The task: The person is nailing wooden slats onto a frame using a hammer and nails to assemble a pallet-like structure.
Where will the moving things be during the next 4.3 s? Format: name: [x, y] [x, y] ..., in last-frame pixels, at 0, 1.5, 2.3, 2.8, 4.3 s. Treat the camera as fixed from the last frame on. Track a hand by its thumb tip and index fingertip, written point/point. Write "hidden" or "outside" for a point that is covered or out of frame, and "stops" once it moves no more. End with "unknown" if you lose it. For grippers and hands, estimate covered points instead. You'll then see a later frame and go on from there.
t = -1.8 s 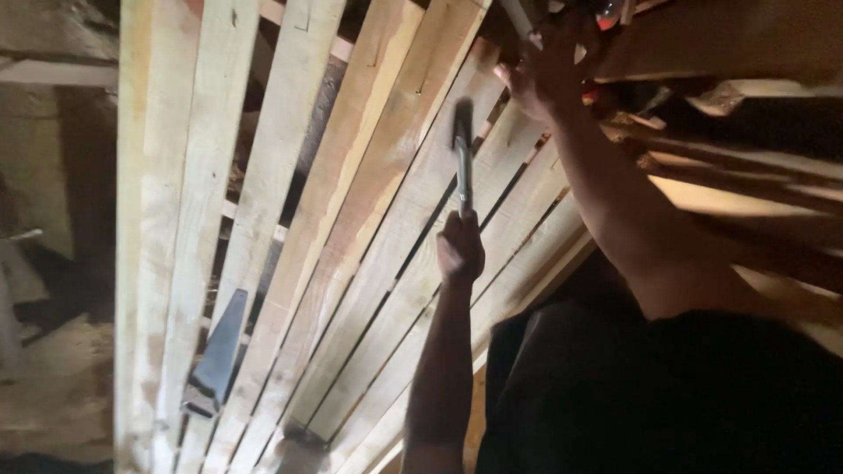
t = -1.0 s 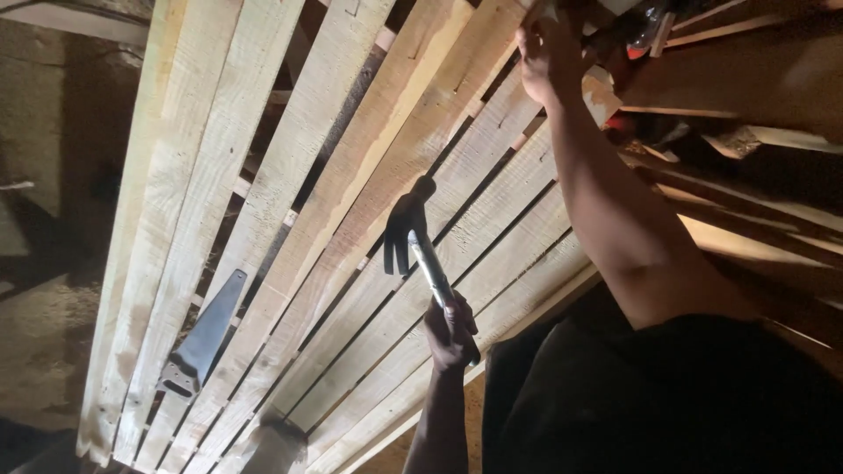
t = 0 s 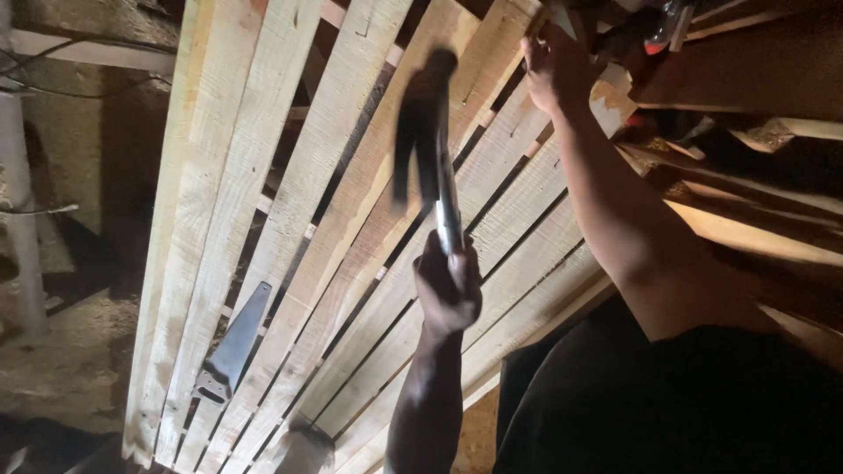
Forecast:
claw hammer with metal handle: [443, 184] [409, 263] [404, 203] [406, 188] [379, 241]
left hand: [463, 257]/[465, 241] [428, 309]/[451, 317] [426, 242]/[439, 249] [427, 222]/[439, 232] [396, 277]/[426, 278]
right hand: [533, 40]/[533, 54] [460, 25]/[468, 27] [456, 26]/[470, 33] [454, 26]/[467, 16] outside

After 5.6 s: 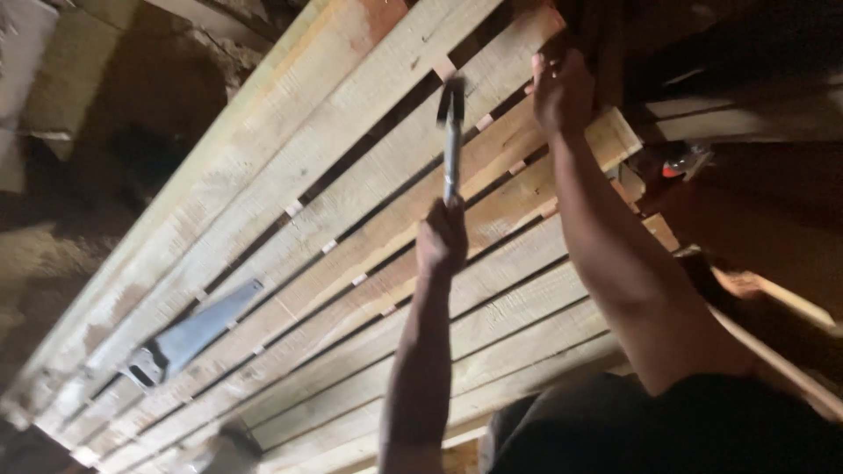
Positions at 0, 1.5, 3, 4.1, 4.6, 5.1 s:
claw hammer with metal handle: [453, 151] [402, 230] [379, 85] [405, 161] [393, 265] [427, 320]
left hand: [456, 203]/[463, 224] [422, 272]/[432, 285] [396, 138]/[402, 151] [444, 228]/[455, 232] [456, 251]/[467, 242] [497, 291]/[505, 312]
right hand: [541, 60]/[548, 71] outside/[525, 2] outside [502, 87]/[499, 34] [505, 86]/[501, 32] [535, 111]/[542, 55]

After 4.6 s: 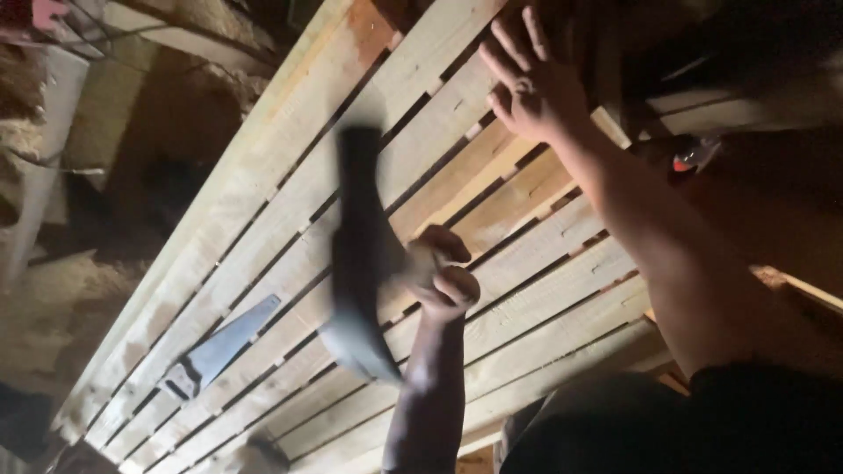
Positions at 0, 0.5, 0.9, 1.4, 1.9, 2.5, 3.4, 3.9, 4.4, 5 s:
claw hammer with metal handle: [382, 263] [419, 315] [400, 233] [516, 235] [485, 352] [513, 265] [539, 345] [520, 399] [518, 416] [532, 422]
left hand: [440, 248]/[449, 239] [486, 285]/[494, 305] [480, 291]/[489, 284] [529, 310]/[525, 302] [540, 343]/[549, 353] [519, 300]/[510, 313] [542, 370]/[540, 338] [536, 375]/[530, 377] [546, 391]/[544, 380] [548, 399]/[553, 403]
right hand: [487, 91]/[480, 41] [519, 112]/[520, 59] [524, 124]/[528, 80] [553, 138]/[560, 88] [574, 174]/[581, 136] [577, 181]/[586, 145] [616, 240]/[617, 210] [662, 257]/[706, 225] [665, 257]/[684, 245] [714, 299]/[685, 296]

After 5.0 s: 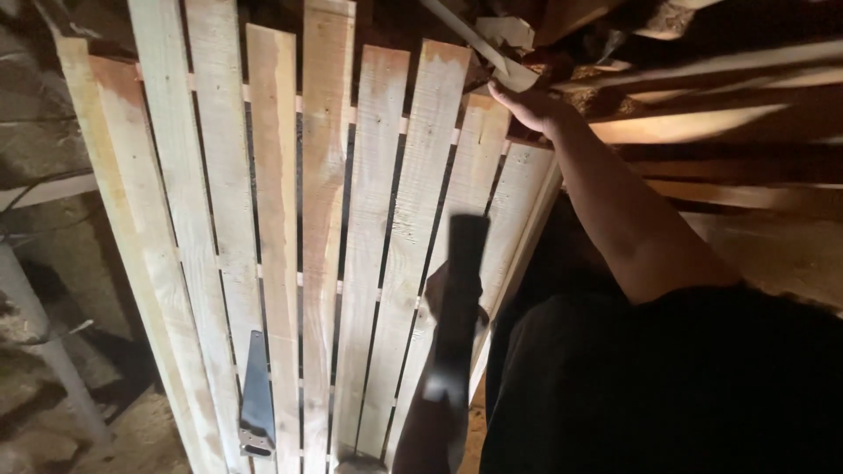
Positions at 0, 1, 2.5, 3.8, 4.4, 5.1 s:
claw hammer with metal handle: [457, 303] [482, 210] outside outside outside outside
hand saw: [256, 395] [256, 395] [256, 395] [287, 377] [300, 383] [300, 383]
nail box in clear plastic bag: [358, 466] [358, 466] [358, 466] [358, 466] outside outside
left hand: [460, 275]/[469, 275] [473, 256]/[465, 273] outside outside outside outside
right hand: [487, 84]/[509, 102] [475, 110]/[519, 100] [387, 280]/[400, 261] [317, 413]/[314, 406] outside/[372, 468] outside

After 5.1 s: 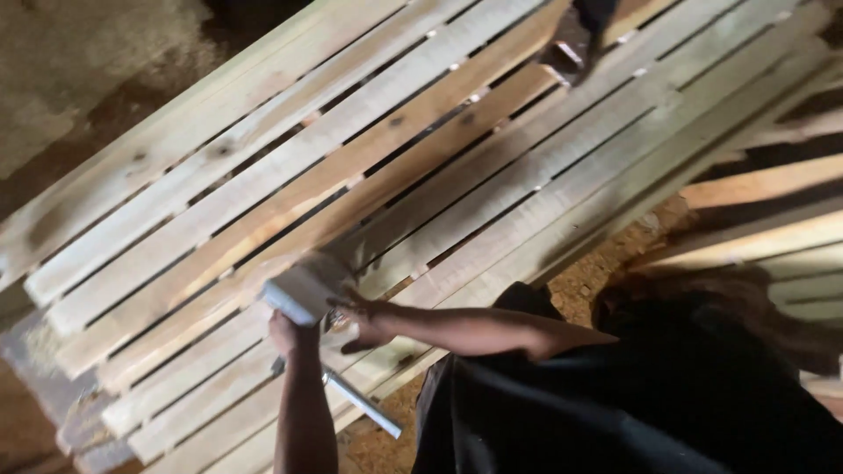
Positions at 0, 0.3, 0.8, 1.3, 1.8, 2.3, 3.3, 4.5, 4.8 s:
claw hammer with metal handle: [340, 387] [340, 387] [340, 387] [340, 387] [340, 387] [340, 387] [274, 377] [293, 109] [290, 115]
small nail: hidden hidden hidden hidden hidden [340, 321] hidden [298, 99] [297, 97]
left hand: [325, 315]/[296, 306] [319, 312]/[293, 313] [291, 306]/[296, 307] [254, 353]/[252, 349] [286, 338]/[288, 332] [317, 340]/[317, 332] [301, 381]/[317, 397] [311, 140]/[323, 156] [329, 137]/[324, 141]
right hand: [342, 353]/[328, 300] [333, 353]/[325, 305] [336, 344]/[324, 317] [291, 328]/[276, 326] [318, 292]/[311, 310] [340, 329]/[334, 327] [320, 80]/[319, 83] [302, 96]/[307, 100] [327, 69]/[311, 96]

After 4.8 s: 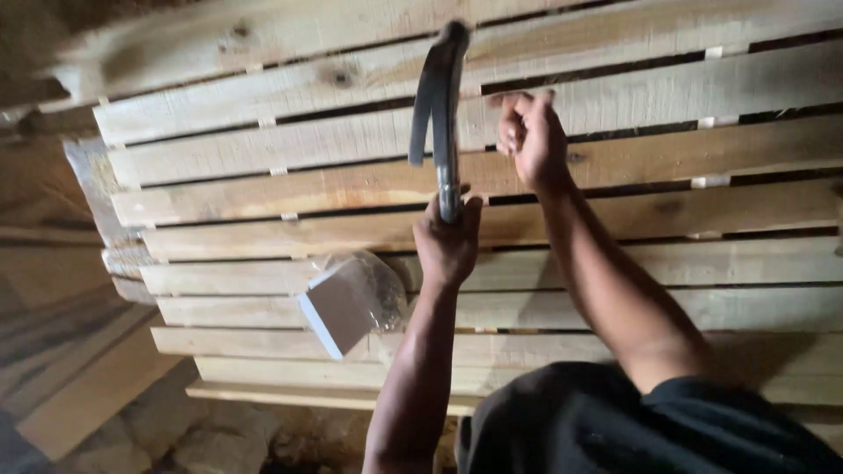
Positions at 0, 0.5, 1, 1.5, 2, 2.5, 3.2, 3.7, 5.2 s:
claw hammer with metal handle: [445, 138] [490, 189] [468, 187] [443, 188] [434, 189] [432, 190] [449, 192] [479, 248] [444, 258]
left hand: [479, 205]/[470, 197] [502, 227]/[490, 247] [480, 241]/[476, 256] [458, 244]/[455, 259] [456, 244]/[450, 261] [441, 239]/[442, 260] [450, 236]/[452, 257] [507, 286]/[504, 286] [451, 295]/[452, 309]
right hand: [535, 93]/[487, 109] [536, 191]/[476, 205] [496, 228]/[491, 233] [459, 239]/[458, 233] [478, 189]/[475, 190] [467, 127]/[464, 128] [469, 134]/[479, 149] [539, 256]/[478, 209] [473, 190]/[472, 190]

